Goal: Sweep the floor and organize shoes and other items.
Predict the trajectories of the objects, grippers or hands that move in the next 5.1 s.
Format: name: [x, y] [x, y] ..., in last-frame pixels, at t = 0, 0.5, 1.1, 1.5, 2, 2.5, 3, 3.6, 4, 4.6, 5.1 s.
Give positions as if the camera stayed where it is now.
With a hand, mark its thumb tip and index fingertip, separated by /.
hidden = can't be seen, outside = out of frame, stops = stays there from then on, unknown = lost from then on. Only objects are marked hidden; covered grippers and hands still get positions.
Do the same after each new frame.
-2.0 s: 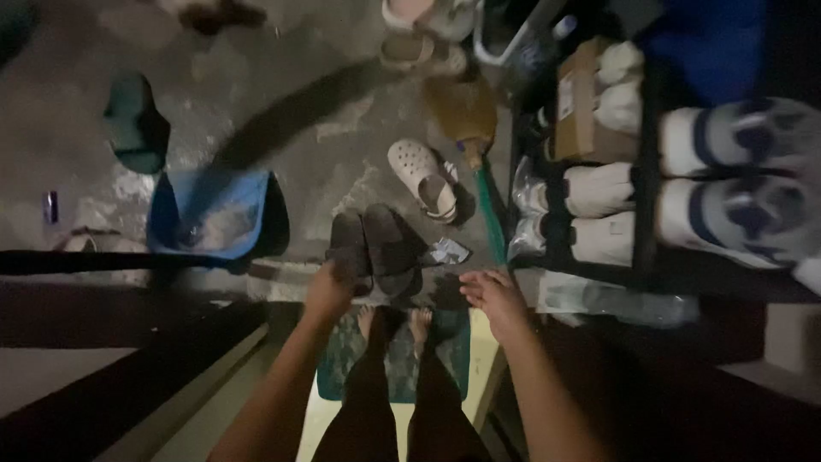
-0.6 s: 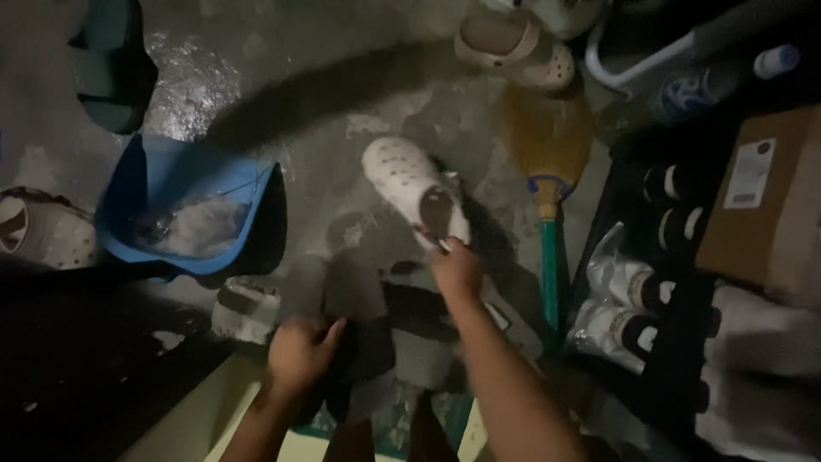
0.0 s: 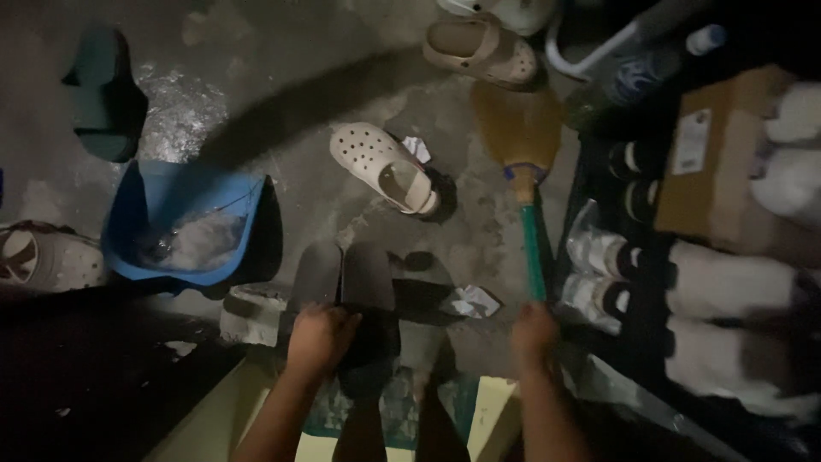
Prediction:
pair of dark slide sandals: [344, 311] [354, 301] [364, 294] [321, 324] [256, 301] [257, 319] [244, 300] [290, 303] [310, 324] [308, 314] [337, 315]
cream perforated clog: [382, 168] [382, 168] [382, 168] [382, 168] [382, 168] [382, 168] [283, 145] [198, 104] stops
straw broom with green handle: [529, 216] [497, 214] [495, 211] [492, 348] [493, 242] [407, 222] [323, 213] [398, 230] [431, 230] [409, 339] [429, 293]
left hand: [356, 317]/[346, 324] [363, 326]/[355, 315] [357, 313]/[348, 308] [325, 334]/[308, 325] [260, 335]/[245, 321] [258, 351]/[246, 336] [255, 344]/[251, 328] [299, 334]/[285, 322] [313, 343]/[303, 332] [319, 343]/[306, 324] [340, 342]/[326, 320]
right hand: [525, 309]/[527, 308] [497, 350]/[508, 341] [480, 354]/[478, 343] outside/[493, 443] outside/[517, 443] [463, 401]/[450, 356] [315, 309]/[320, 279] [378, 317]/[384, 302] [409, 355]/[425, 320] [442, 452]/[428, 446] [452, 400]/[440, 380]

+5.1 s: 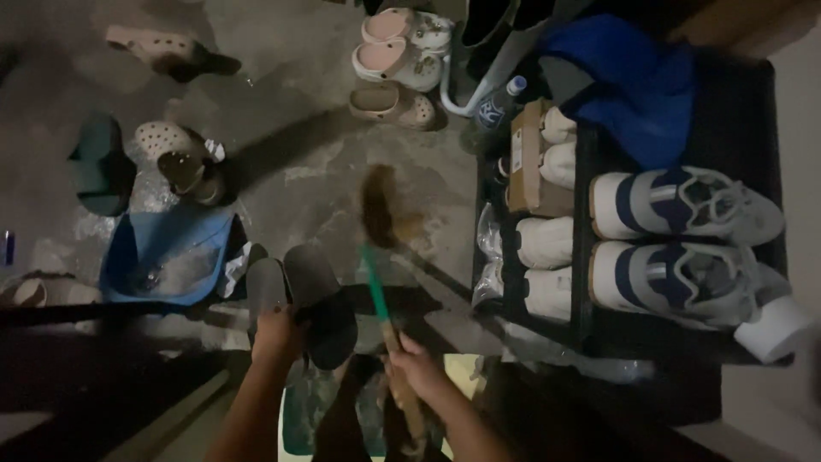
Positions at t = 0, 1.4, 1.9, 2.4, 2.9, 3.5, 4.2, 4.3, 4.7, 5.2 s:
pair of dark slide sandals: [303, 302] [313, 304] [408, 285] [459, 276] [457, 266] [436, 293] [421, 296] [421, 296] hidden hidden
straw broom with green handle: [373, 276] [387, 221] [395, 218] [395, 218] [391, 216] [318, 210] [303, 223] [308, 216] stops
left hand: [307, 321]/[295, 308] [319, 320]/[315, 304] [416, 323]/[416, 297] [384, 300]/[379, 307] [436, 352]/[423, 344] [293, 357]/[281, 358] [282, 313]/[267, 309] [266, 310]/[254, 303] [245, 289]/[233, 277] [301, 130]/[304, 134]
right hand: [395, 350]/[389, 341] [400, 329]/[406, 311] [410, 323]/[413, 298] [471, 295]/[475, 292] [466, 282]/[475, 279] [432, 299]/[439, 306] [431, 288]/[437, 279] [440, 277]/[445, 267] [432, 197]/[435, 186] [371, 105]/[372, 105]

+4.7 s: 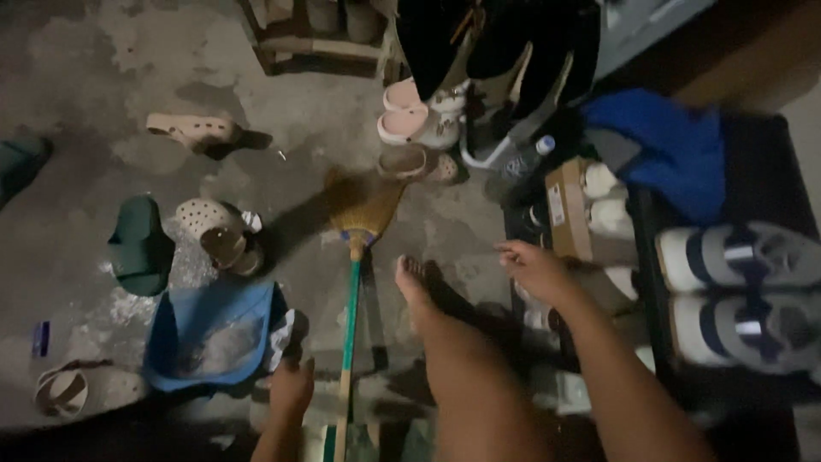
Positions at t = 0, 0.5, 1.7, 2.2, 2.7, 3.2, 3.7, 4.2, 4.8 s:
pair of pink and white clogs: [419, 113] [419, 113] [412, 135] [404, 193] [506, 210] [557, 175] [657, 147] [693, 181] [693, 179]
blue and grey cloth cap: [654, 144] [654, 144] [654, 144] [654, 144] [654, 144] [605, 160] [549, 174] [491, 189] [524, 195]
left hand: [312, 359]/[297, 347] [363, 205]/[363, 206] [363, 203]/[355, 209] [433, 216]/[417, 183] [494, 223]/[496, 204] [532, 192]/[532, 182] [652, 154]/[644, 144] [707, 189]/[700, 161] [708, 189]/[691, 159]
right hand: [502, 261]/[499, 249] [419, 175]/[418, 174] [427, 145]/[435, 134] [434, 209]/[424, 198] [610, 191]/[608, 176] [592, 189]/[603, 174] [466, 239]/[472, 251] [499, 235]/[491, 240] [541, 244]/[527, 242]

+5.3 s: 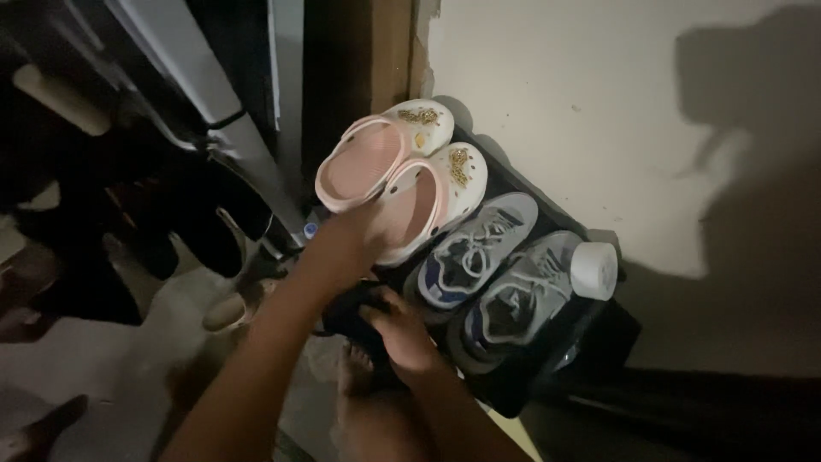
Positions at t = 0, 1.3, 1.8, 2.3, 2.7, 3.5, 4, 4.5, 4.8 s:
blue and grey cloth cap: [353, 314] [423, 408] outside outside outside hidden outside outside outside
left hand: [384, 241]/[375, 205] [384, 388]/[354, 395] [290, 432]/[298, 431] outside outside outside outside outside outside
right hand: [358, 310]/[356, 303] [561, 232]/[562, 219] [370, 436]/[355, 415] [193, 386]/[192, 367] [103, 278]/[97, 282] outside outside outside outside

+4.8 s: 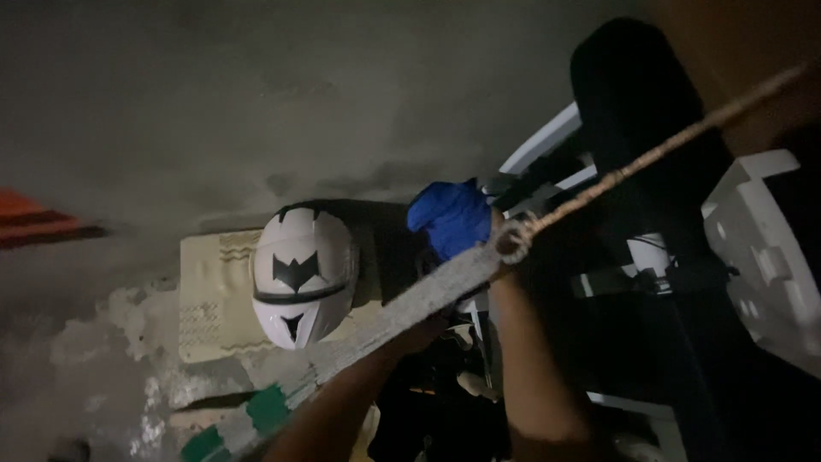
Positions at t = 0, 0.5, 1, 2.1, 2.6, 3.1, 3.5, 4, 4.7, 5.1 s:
blue and grey cloth cap: [452, 221] [466, 284] stops
green and white net hammock: [269, 408] [251, 439] outside [144, 277] [107, 288] [123, 284] [230, 86] outside [461, 141] [395, 293]
left hand: [444, 330]/[435, 307] [338, 425]/[338, 416] outside [199, 337]/[214, 288] [204, 351]/[98, 264] [298, 326]/[273, 280] [441, 100]/outside outside [714, 285]/[719, 253] [571, 334]/[569, 324]
right hand: [482, 239]/[489, 231] [357, 433]/[330, 369] outside [322, 312]/[361, 301] [356, 228]/[380, 173] [319, 350]/[258, 216] [574, 324]/outside outside outside outside

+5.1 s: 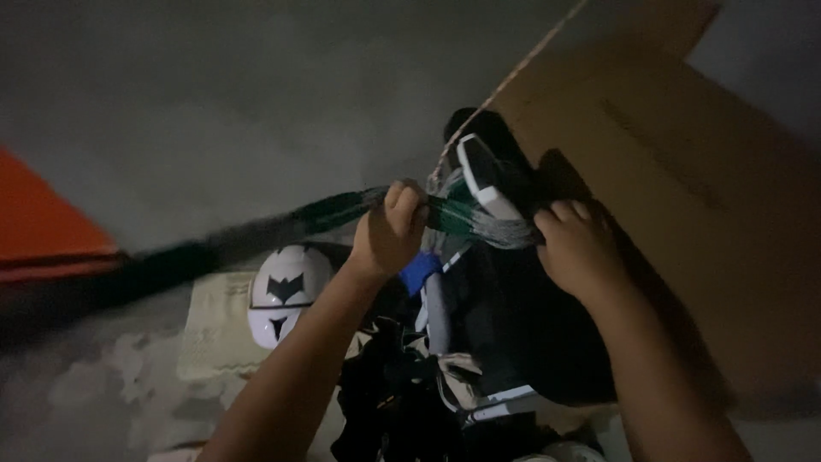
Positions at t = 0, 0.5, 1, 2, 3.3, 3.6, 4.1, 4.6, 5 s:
green and white net hammock: [353, 205] [330, 181] [366, 111] [350, 177] [180, 414] [187, 451] stops
left hand: [421, 207]/[417, 200] [399, 180]/[405, 181] [478, 124]/[476, 110] [410, 201]/[400, 184] [228, 449]/[209, 440] outside outside outside outside
right hand: [543, 246]/[540, 218] [490, 210]/[493, 162] [493, 177]/[485, 163] [538, 152]/[541, 149] [357, 377]/[357, 356] [373, 450]/[365, 432] outside outside/[355, 461] outside

